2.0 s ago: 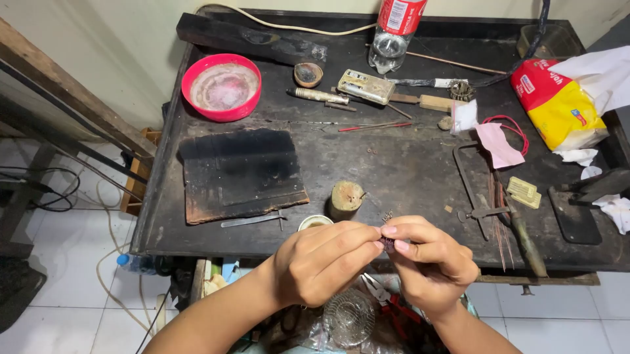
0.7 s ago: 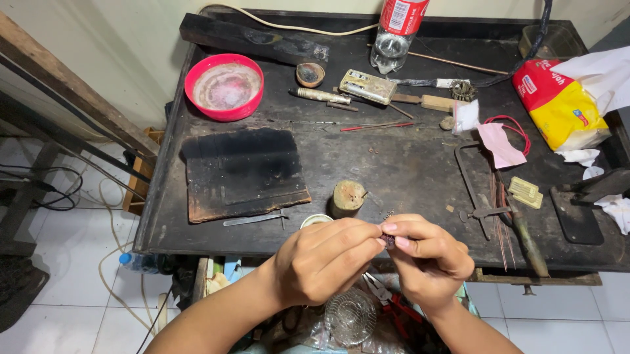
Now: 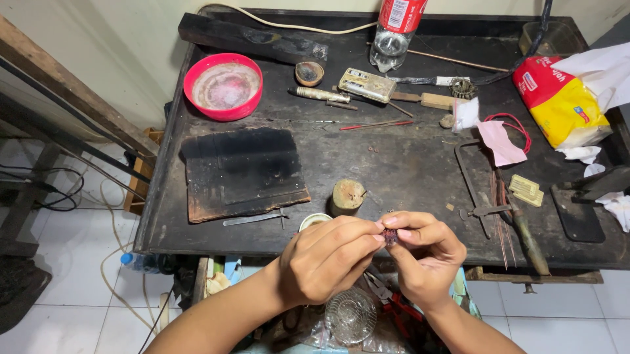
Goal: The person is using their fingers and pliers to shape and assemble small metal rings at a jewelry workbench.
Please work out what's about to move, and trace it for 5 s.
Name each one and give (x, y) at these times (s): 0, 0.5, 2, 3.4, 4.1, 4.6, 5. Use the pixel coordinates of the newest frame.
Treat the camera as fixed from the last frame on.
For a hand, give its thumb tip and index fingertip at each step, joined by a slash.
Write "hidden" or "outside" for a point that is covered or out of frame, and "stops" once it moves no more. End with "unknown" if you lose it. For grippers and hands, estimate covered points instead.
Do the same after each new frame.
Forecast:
small beaded copper ornament: (390, 236) (389, 234) (383, 237) (387, 240) (381, 232) (363, 219) (345, 199)
left hand: (372, 253)/(378, 236) (371, 248)/(376, 235) (358, 252)/(373, 238) (368, 251)/(372, 239) (366, 241)/(371, 220) (361, 223)/(367, 204) (344, 205)/(349, 189)
right hand: (389, 237)/(404, 243) (390, 238)/(401, 238) (385, 239)/(397, 242) (386, 242)/(403, 241) (382, 235)/(400, 230) (393, 212)/(409, 207) (411, 196)/(410, 187)

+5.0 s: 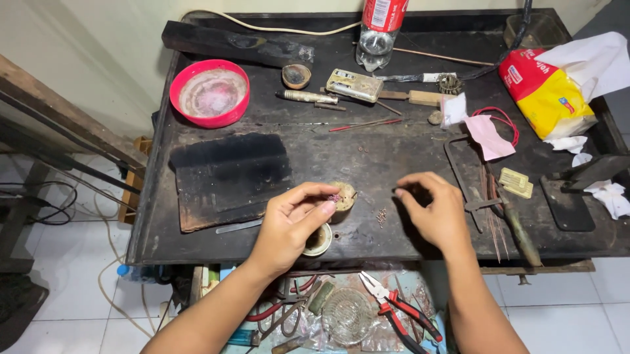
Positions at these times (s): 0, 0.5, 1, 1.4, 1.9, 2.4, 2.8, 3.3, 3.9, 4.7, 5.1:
small beaded copper ornament: (334, 199) (333, 196) (341, 207) (347, 219) (348, 225) (352, 229) (354, 232) (355, 230) (357, 235) stops
left hand: (332, 204)/(337, 188) (331, 204)/(334, 188) (341, 214)/(342, 197) (349, 226)/(348, 214) (348, 231)/(348, 220) (350, 237)/(351, 224) (352, 239)/(354, 227) (353, 241)/(356, 221) (357, 247)/(358, 229) (356, 238)/(359, 227) (358, 238)/(357, 229)
right hand: (401, 192)/(399, 183) (381, 211)/(379, 207) (375, 198)/(373, 196) (378, 228)/(379, 224) (380, 239)/(376, 234) (385, 239)/(384, 225) (385, 238)/(383, 228) (381, 238)/(381, 226) (381, 239)/(379, 238) (373, 241)/(378, 230) (371, 239)/(382, 225)

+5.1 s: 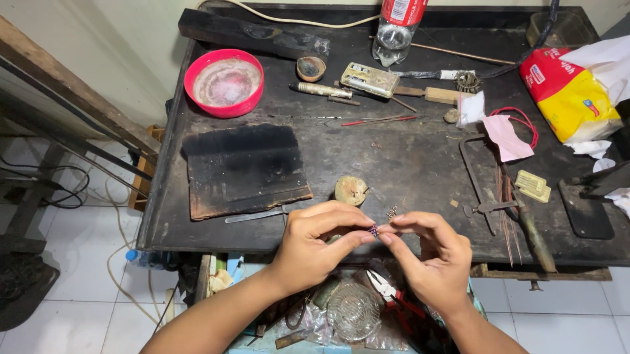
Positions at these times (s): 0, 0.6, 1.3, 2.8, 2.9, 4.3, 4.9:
right hand: (384, 236)/(396, 222) (383, 234)/(395, 222) (381, 231)/(380, 231) stops

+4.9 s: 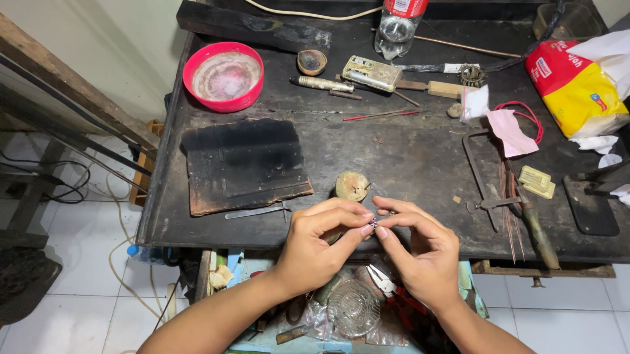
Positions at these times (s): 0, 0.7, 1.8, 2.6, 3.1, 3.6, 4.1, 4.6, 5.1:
small beaded copper ornament: (373, 223) (373, 223) (346, 190) (370, 221) (375, 226) stops
left hand: (370, 227)/(370, 226) (369, 228)/(369, 228) (344, 194)/(344, 186) (365, 229)/(363, 224) (370, 233)/(369, 228) stops
right hand: (379, 228)/(378, 228) (379, 230)/(378, 230) (372, 232)/(369, 225) (400, 227)/(395, 226) (391, 232)/(390, 227) (391, 236)/(391, 231) (389, 234)/(387, 232) (387, 235)/(382, 235) (384, 234)/(386, 229)

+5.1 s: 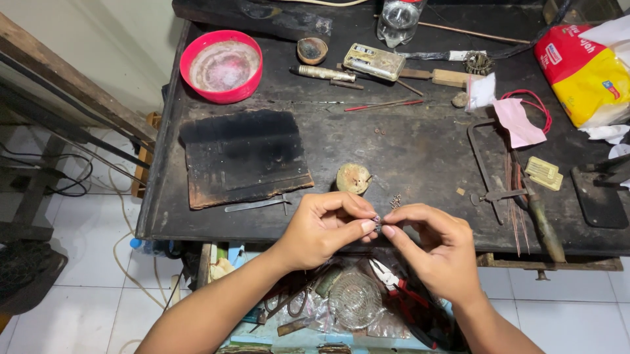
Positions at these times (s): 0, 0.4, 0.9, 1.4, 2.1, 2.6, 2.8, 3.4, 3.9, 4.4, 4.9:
small beaded copper ornament: (377, 221) (377, 220) (377, 226) (378, 230) (378, 233) stops
left hand: (372, 228)/(369, 226) (372, 226)/(369, 227) (370, 232)/(368, 231) (369, 235)/(366, 233) (370, 239)/(365, 235) (369, 239)/(363, 237) (369, 240)/(363, 237) (374, 241)/(373, 236) stops
right hand: (384, 228)/(387, 223) (388, 227)/(393, 219) (384, 233)/(391, 228) (388, 236)/(388, 231) (386, 238)/(388, 233) (386, 239)/(387, 234) (387, 238)/(387, 235) (381, 237)/(381, 235) stops

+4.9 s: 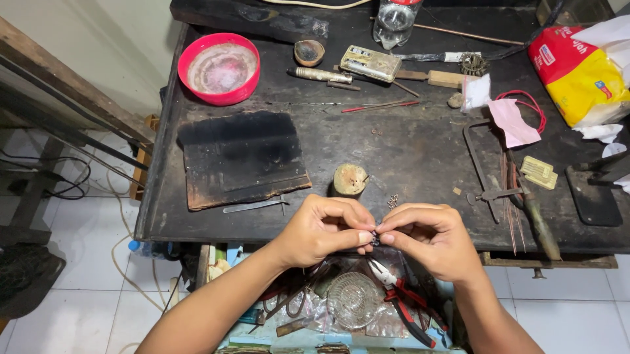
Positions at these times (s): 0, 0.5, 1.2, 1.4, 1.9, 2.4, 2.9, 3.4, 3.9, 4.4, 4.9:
small beaded copper ornament: (375, 237) (363, 212) (362, 214) (367, 221) (373, 236) (376, 242) (377, 242) (378, 243) (380, 245) (381, 249) (381, 254)
left hand: (372, 239)/(370, 236) (359, 216)/(358, 214) (355, 219)/(354, 216) (362, 228)/(358, 224) (369, 240)/(364, 240) (373, 245)/(363, 246) (373, 245)/(363, 246) (372, 244)/(366, 247) (374, 247)/(368, 249) (374, 250)/(372, 251) (374, 254)/(371, 256)
right hand: (380, 236)/(378, 234) (395, 208)/(392, 206) (380, 244)/(378, 240) (407, 228)/(402, 221) (388, 246)/(389, 250) (385, 250)/(391, 252) (386, 250)/(392, 253) (388, 251)/(392, 256) (385, 259)/(392, 255) stops

